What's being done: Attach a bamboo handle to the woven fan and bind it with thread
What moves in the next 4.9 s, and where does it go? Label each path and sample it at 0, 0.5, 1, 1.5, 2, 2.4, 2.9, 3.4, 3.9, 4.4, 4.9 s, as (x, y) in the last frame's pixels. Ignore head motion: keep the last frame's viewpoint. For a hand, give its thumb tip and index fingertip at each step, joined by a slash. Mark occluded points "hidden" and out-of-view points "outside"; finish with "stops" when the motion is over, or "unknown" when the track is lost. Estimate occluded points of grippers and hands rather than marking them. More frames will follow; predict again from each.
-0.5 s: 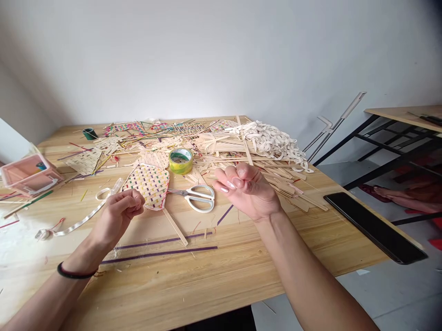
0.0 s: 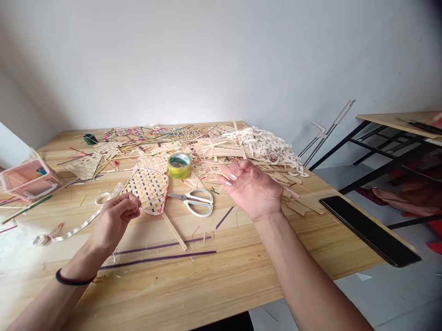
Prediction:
white-handled scissors: (193, 200) (193, 200) (193, 200) (193, 200) (193, 200) (193, 200) (193, 200) (193, 200) (190, 200) (191, 198) (203, 197)
sewing needle: hidden hidden (173, 235) (162, 224) (157, 221) (152, 216) (155, 221) (160, 219) (158, 216) (153, 212) (146, 207)
thin red thread: (180, 188) (176, 200) (176, 230) (174, 211) (172, 213) (170, 209) (165, 228) (171, 222) (163, 222) (159, 221) (150, 218)
left hand: (140, 200)/(133, 211) (146, 206)/(141, 221) (174, 242)/(171, 252) (163, 230)/(158, 243) (157, 227)/(156, 238) (152, 224)/(148, 235) (156, 226)/(151, 237) (161, 223)/(156, 236) (160, 222)/(154, 234) (155, 216)/(150, 228) (149, 211)/(143, 221)
right hand: (245, 167)/(242, 168) (201, 179)/(197, 209) (182, 209)/(179, 234) (180, 207)/(184, 224) (178, 213)/(185, 226) (182, 207)/(189, 219) (164, 239)/(164, 234) (179, 227)/(181, 228) (191, 197)/(188, 200) (193, 203)/(192, 188) (202, 211)/(198, 191)

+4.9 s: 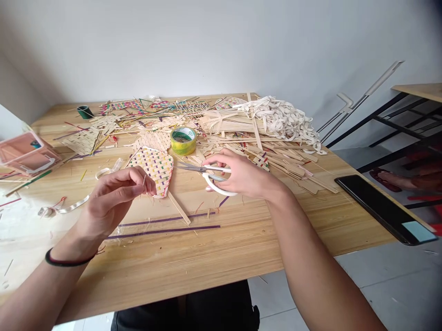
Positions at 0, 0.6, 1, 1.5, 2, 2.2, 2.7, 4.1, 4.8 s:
white-handled scissors: (208, 173) (199, 204) (206, 195) (196, 211) (190, 218) (189, 220) (190, 224) (188, 228) (193, 221)
sewing needle: (144, 180) (157, 198) (154, 205) (157, 211) (159, 217) (159, 216) (158, 216) (162, 220) (160, 212)
thin red thread: (149, 191) (160, 207) (158, 213) (162, 219) (163, 223) (163, 223) (163, 224) (166, 226) (164, 220)
left hand: (148, 184)/(142, 195) (157, 202)/(150, 216) (155, 208)/(140, 218) (158, 213)/(145, 225) (161, 220)/(150, 231) (160, 221)/(149, 232) (160, 222)/(148, 232) (160, 225)/(150, 233) (159, 219)/(151, 229)
right hand: (206, 187)/(202, 168) (201, 212)/(189, 201) (209, 205)/(197, 193) (202, 223)/(186, 207) (195, 232)/(182, 214) (196, 233)/(182, 216) (194, 245)/(181, 220) (194, 242)/(181, 227) (199, 237)/(185, 218)

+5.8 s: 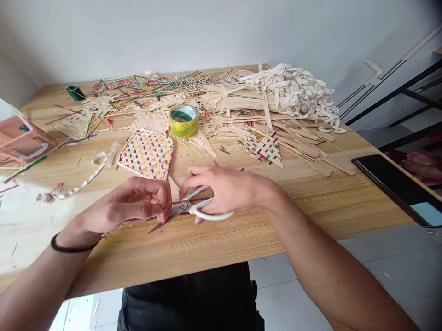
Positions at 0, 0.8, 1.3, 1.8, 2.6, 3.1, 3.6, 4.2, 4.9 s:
white-handled scissors: (189, 206) (186, 211) (187, 210) (195, 193) (231, 147) (234, 150) stops
sewing needle: (166, 205) (167, 208) (166, 208) (142, 179) (128, 172) (129, 171) (148, 179) (150, 180) (152, 183)
thin red thread: (170, 209) (171, 213) (170, 213) (147, 193) (135, 183) (137, 181) (167, 184) (170, 187) (172, 188)
left hand: (165, 209)/(157, 221) (167, 212)/(154, 222) (166, 210)/(154, 221) (139, 186)/(132, 196) (126, 177)/(128, 185) (126, 178)/(129, 187) (145, 183)/(145, 195) (148, 185)/(146, 198) (153, 188)/(150, 202)
right hand: (193, 218)/(182, 203) (190, 224)/(178, 207) (191, 223)/(178, 208) (199, 202)/(188, 189) (230, 152)/(227, 144) (173, 177)/(173, 173) (164, 196)/(169, 189) (169, 190)/(172, 192) (179, 187)/(192, 183)

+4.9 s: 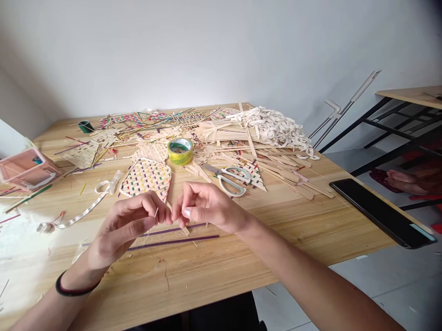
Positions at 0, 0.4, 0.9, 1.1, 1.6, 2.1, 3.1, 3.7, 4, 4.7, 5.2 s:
sewing needle: (156, 212) (156, 211) (157, 211) (155, 211) (143, 187) (158, 197) (162, 207) stops
thin red thread: (173, 217) (168, 218) (172, 214) (173, 212) (175, 182) (162, 193) (163, 203) stops
left hand: (157, 217)/(153, 230) (156, 215)/(153, 227) (158, 217)/(154, 229) (157, 213)/(153, 226) (144, 189)/(142, 202) (156, 199)/(159, 212) (160, 208)/(162, 220) (160, 211)/(161, 221) stops
right hand: (179, 216)/(190, 211) (173, 223)/(174, 210) (169, 219)/(176, 207) (174, 213)/(183, 203) (200, 176)/(205, 170) (168, 195)/(168, 192) (168, 206)/(166, 198) (169, 207)/(165, 198) (169, 207)/(167, 200) stops

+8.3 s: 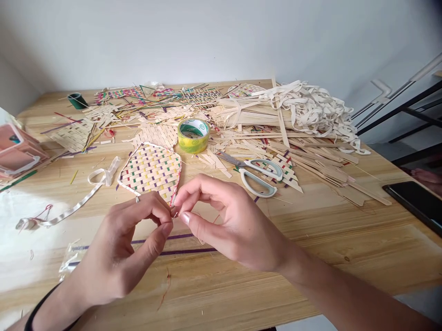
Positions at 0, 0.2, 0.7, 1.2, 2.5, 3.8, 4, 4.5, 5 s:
left hand: (167, 220)/(170, 236) (167, 222)/(168, 238) (168, 222)/(169, 238) (167, 223)/(168, 239) (168, 221)/(170, 237) (169, 223)/(170, 237) (169, 224)/(170, 238) (168, 226)/(169, 242) (174, 217)/(177, 230)

